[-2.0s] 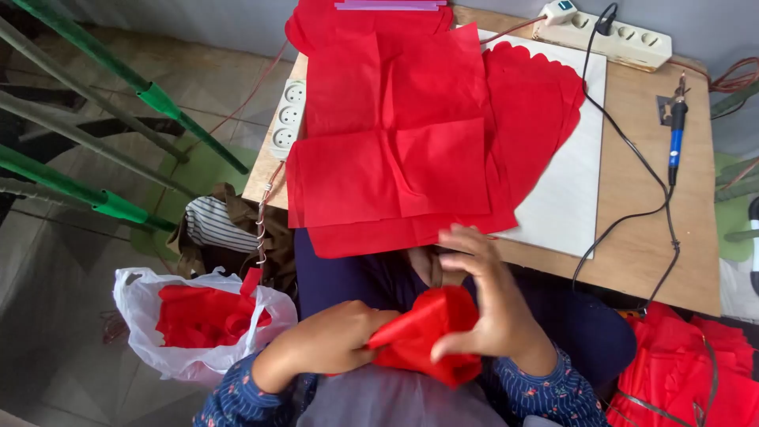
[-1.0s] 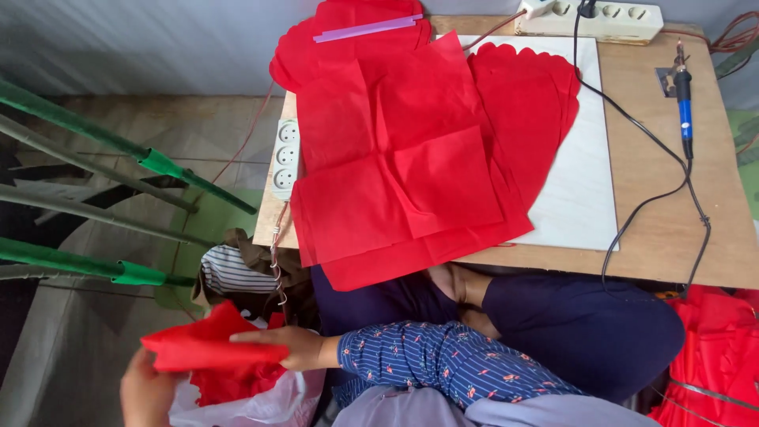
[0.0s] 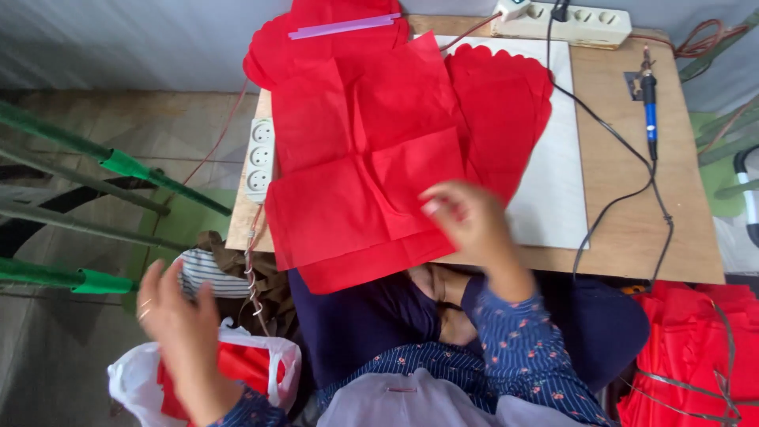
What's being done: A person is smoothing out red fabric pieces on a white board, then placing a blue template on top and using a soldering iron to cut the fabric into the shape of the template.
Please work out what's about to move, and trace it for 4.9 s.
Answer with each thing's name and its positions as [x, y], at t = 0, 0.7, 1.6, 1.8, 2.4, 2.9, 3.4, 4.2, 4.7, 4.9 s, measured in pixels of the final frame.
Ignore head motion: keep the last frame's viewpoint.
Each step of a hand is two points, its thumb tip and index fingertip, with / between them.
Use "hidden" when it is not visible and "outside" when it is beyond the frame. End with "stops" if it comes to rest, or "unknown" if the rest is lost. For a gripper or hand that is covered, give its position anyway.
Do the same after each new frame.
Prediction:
long red fabric sheet: [362, 154] [371, 154] [422, 220] [417, 222] [427, 227] [442, 272] stops
stack of scalloped red fabric petals: [500, 119] [494, 121] [678, 74] [637, 73] [597, 58] [465, 116] [450, 131] [437, 183] [441, 168] [443, 170]
left hand: [205, 284]/[180, 262] [417, 228]/[425, 182] [428, 398]/[455, 409] [443, 261]/[451, 250] [515, 301]/[510, 235] [362, 186]/[406, 173] [401, 180]/[378, 156] [391, 213]/[360, 170] [392, 198]/[358, 165] [388, 191]/[381, 169]
right hand: [428, 204]/[423, 199] [491, 131]/[517, 124] [718, 86]/outside [677, 80]/[715, 48] [629, 51]/[658, 18] [481, 137]/[487, 117] [483, 153]/[506, 106] [452, 134]/[467, 120] [467, 118]/[473, 106] [471, 115]/[471, 99]

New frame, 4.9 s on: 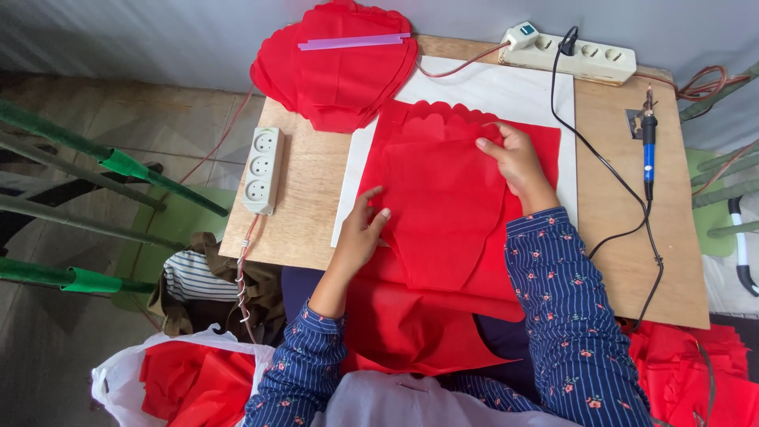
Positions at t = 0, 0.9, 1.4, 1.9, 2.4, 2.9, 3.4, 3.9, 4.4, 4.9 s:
stack of scalloped red fabric petals: [442, 196] [444, 194] [448, 193] [453, 192] [448, 188] [445, 180] [454, 196] [462, 182] [460, 187] [436, 203]
left hand: [387, 212]/[381, 188] [409, 130]/[405, 96] [396, 147]/[402, 114] [415, 159]/[411, 168] [414, 257]/[417, 236] [421, 260]/[410, 247] [415, 243]/[425, 231] [422, 224]/[423, 227] [434, 234]/[424, 224] [428, 259]/[429, 250]
right hand: [474, 142]/[475, 126] [481, 153]/[477, 143] [490, 139]/[489, 117] [499, 126]/[500, 110] [501, 112]/[501, 95] [431, 261]/[419, 197] [518, 112]/[520, 92] [463, 219]/[443, 204] [464, 224]/[448, 201] [509, 156]/[469, 121]

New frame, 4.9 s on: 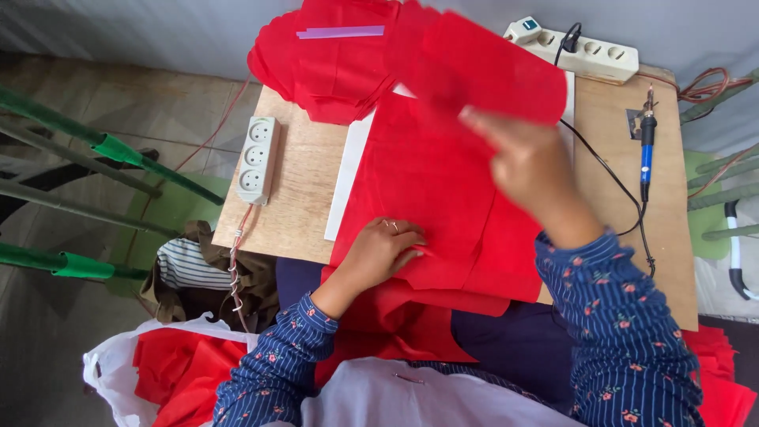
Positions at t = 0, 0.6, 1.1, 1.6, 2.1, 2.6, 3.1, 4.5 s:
long red fabric sheet: [415, 302] [415, 302] [415, 302] [415, 302] [415, 302] [415, 302] [415, 302] [476, 216]
stack of scalloped red fabric petals: [429, 196] [454, 187] [428, 202] [434, 190] [430, 237] [276, 48] [288, 137] [282, 169]
left hand: [420, 251]/[422, 243] [418, 235]/[417, 233] [411, 282]/[418, 266] [424, 241]/[421, 234] [387, 205]/[408, 188] outside [270, 189]/[278, 174] [404, 127]/[415, 114]
right hand: [503, 150]/[464, 113] [433, 251]/[427, 221] [539, 157]/[496, 119] [434, 263]/[429, 230] [507, 215]/[505, 179] [472, 219]/[481, 175] [481, 216]/[482, 174] [598, 165]/[627, 141]

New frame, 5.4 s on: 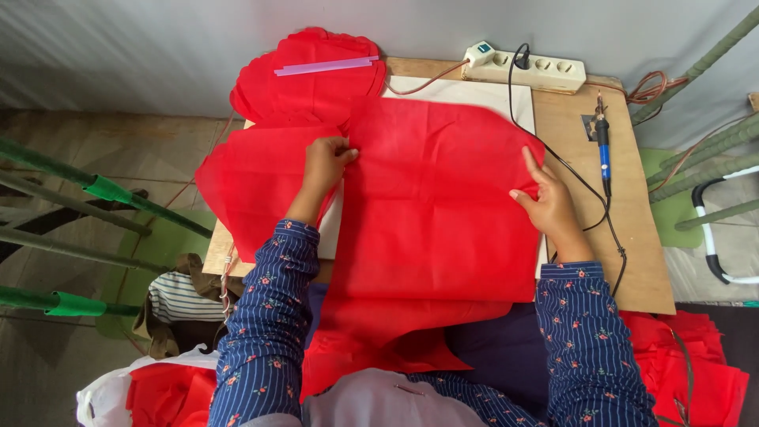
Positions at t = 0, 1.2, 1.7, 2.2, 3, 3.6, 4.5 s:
long red fabric sheet: [433, 231] [419, 247] stops
single scalloped red fabric petal: hidden hidden hidden hidden [269, 178] [255, 110] hidden
left hand: [355, 153]/[353, 149] [421, 263]/[420, 225] [285, 263]/[286, 249] [249, 264]/[255, 258] [319, 210]/[311, 205] [221, 80]/[215, 77] unknown

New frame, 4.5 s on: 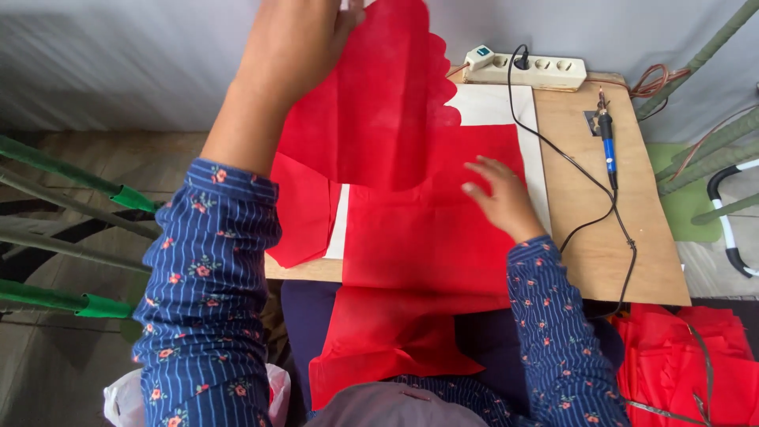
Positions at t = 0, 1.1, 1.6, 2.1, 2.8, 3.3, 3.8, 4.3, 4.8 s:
long red fabric sheet: [421, 249] [421, 249] [421, 249] [421, 249] [421, 249] [421, 249] [427, 222] [424, 231] [437, 231]
single scalloped red fabric petal: hidden [218, 110] [273, 181] stops
right hand: [468, 185]/[468, 164] [446, 203]/[451, 169] [447, 204]/[450, 171] [450, 193]/[460, 157] [441, 174]/[436, 144] [452, 161]/[459, 133] [474, 143]/[491, 119] [472, 143]/[491, 120] [458, 165]/[455, 136]

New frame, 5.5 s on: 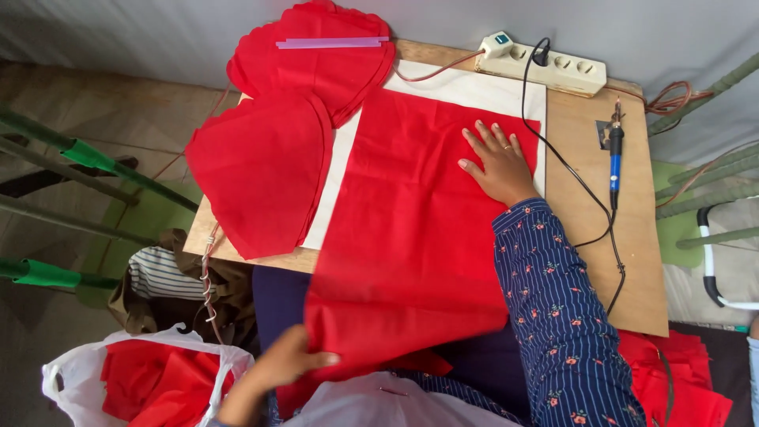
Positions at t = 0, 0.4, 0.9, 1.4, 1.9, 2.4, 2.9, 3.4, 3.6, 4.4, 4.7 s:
long red fabric sheet: [415, 243] [317, 210] [286, 149] [327, 177] stops
left hand: [339, 357]/[344, 340] [150, 203]/[175, 166] outside [448, 195]/[440, 158] [453, 207]/[446, 165] [455, 223]/[440, 169] [405, 241]/[393, 181] [401, 258]/[403, 213] [412, 278]/[417, 258] [455, 158]/[423, 119] [462, 168]/[439, 125]
right hand: [462, 160]/[466, 128] [477, 174]/[486, 146] [465, 228]/[488, 203] [457, 216]/[475, 182] [470, 216]/[499, 187] [427, 186]/[425, 154] [465, 166]/[470, 132] [498, 257]/[501, 219] [492, 286]/[497, 258] [688, 151]/[618, 105] [459, 150]/[470, 121]

